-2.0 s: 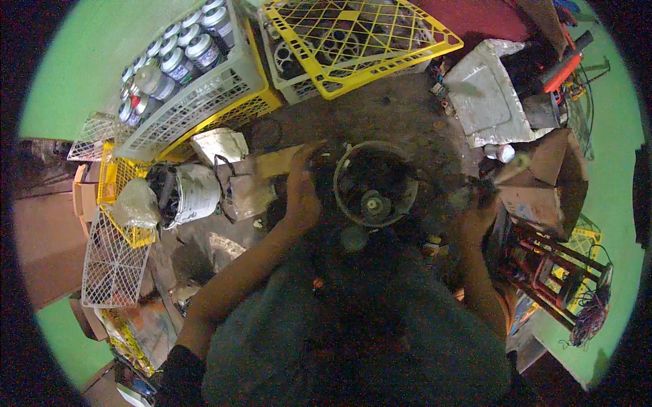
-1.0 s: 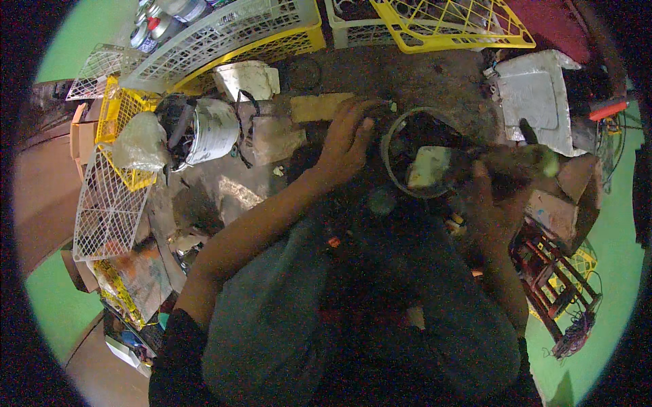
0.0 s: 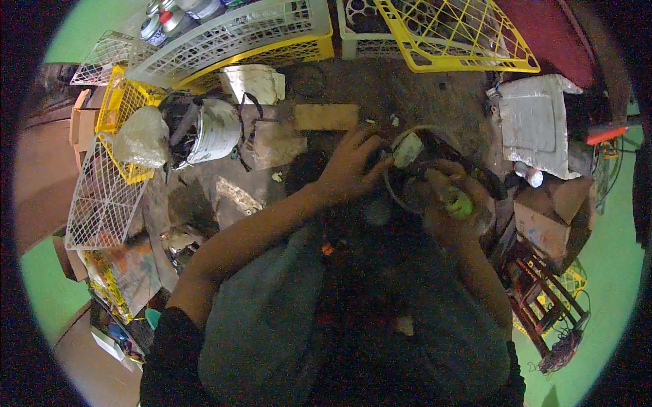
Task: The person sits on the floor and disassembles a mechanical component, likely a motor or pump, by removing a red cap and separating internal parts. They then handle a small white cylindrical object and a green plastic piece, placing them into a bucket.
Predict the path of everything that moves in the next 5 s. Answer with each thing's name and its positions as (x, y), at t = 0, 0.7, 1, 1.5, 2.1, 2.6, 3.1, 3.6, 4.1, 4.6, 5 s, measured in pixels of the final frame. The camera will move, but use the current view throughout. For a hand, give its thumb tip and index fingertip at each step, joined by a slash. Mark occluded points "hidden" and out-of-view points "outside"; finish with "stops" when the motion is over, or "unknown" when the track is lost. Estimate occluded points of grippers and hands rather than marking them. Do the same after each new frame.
hammer with green-tipped handle: (436, 181) (446, 176) (451, 176) (449, 166) (417, 142) (407, 163) stops
left hand: (386, 162)/(384, 137) (392, 172)/(393, 136) (391, 172)/(395, 146) (389, 178)/(386, 136) (395, 172)/(389, 137) (384, 175)/(383, 132) (380, 165)/(382, 133) (421, 90)/(428, 94) (433, 87)/(433, 95) (418, 102)/(413, 93) (429, 103)/(428, 95)
right hand: (429, 183)/(431, 168) (433, 177)/(433, 170) (442, 178)/(444, 170) (451, 176)/(465, 160) (423, 140)/(438, 118) (400, 169)/(414, 139) (410, 185)/(420, 155) (512, 143)/(517, 139) (481, 114)/(503, 108) (476, 102)/(494, 84) (482, 86)/(485, 77)

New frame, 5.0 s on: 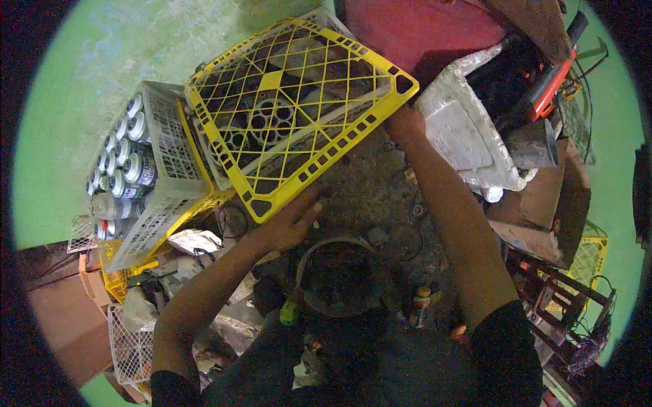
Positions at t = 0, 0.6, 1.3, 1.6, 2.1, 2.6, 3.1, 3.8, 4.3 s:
left hand: (320, 207)/(325, 188) (323, 220)/(326, 197) (311, 223)/(316, 200) (317, 225)/(320, 200) (320, 224)/(325, 200) (312, 226)/(314, 205) (270, 217)/(287, 206) (305, 288)/(301, 271) (315, 290)/(302, 267)
right hand: (395, 118)/(394, 104) (390, 167)/(391, 150) (377, 119)/(377, 103) (396, 147)/(391, 129) (392, 137)/(386, 119) (423, 180)/(418, 154) (416, 192)/(422, 176) (380, 315)/(380, 304) (347, 312)/(329, 302)

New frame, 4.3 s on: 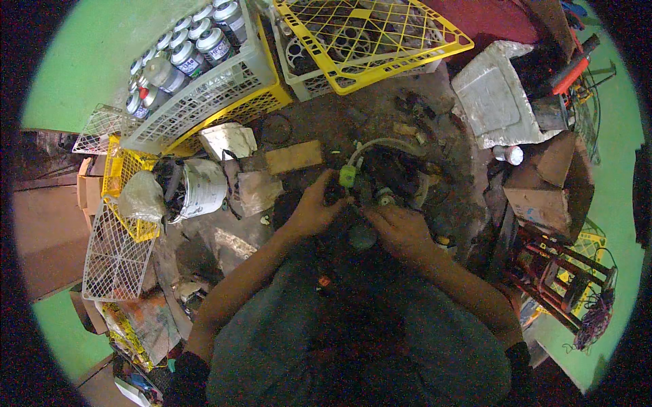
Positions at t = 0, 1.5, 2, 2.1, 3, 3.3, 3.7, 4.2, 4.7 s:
small shiny white metal cylinder: hidden hidden hidden hidden hidden (421, 139) (441, 124) (404, 175) (378, 177)
left hand: (352, 199)/(342, 176) (359, 196)/(350, 185) (351, 189)/(348, 173) (334, 189)/(335, 174) (358, 136)/(364, 123) (357, 136)/(362, 124) (346, 135)/(345, 120) (315, 138)/(313, 127) (330, 170)/(327, 157)
right hand: (379, 229)/(365, 211) (379, 228)/(359, 205) (378, 230)/(366, 214) (391, 243)/(384, 231) (425, 144)/(417, 126) (423, 139)/(424, 123) (444, 126)/(445, 118) (425, 172)/(414, 140) (388, 196)/(387, 173)

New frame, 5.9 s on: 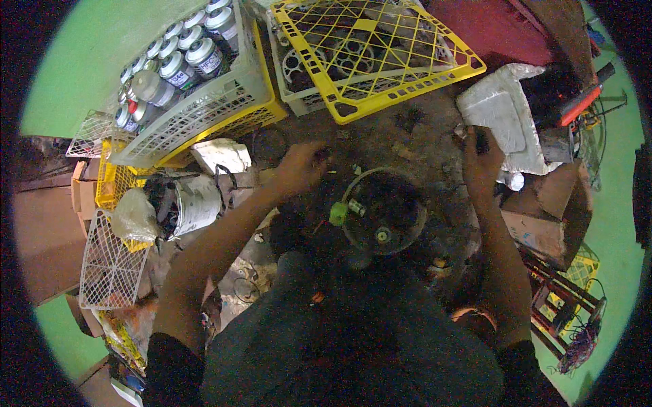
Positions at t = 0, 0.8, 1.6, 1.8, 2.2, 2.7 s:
small dark metal part: (409, 119) (411, 123) (447, 133) (434, 155) (418, 171) (423, 160)
left hand: (330, 163)/(331, 150) (350, 136)/(355, 123) (334, 146)/(333, 135) (336, 145)/(333, 133) (368, 166)/(372, 146) (370, 171)/(378, 153)
right hand: (467, 131)/(469, 132) (410, 148)/(405, 124) (432, 147)/(429, 126) (419, 174)/(407, 147) (417, 183)/(411, 168) (410, 173)/(409, 154)

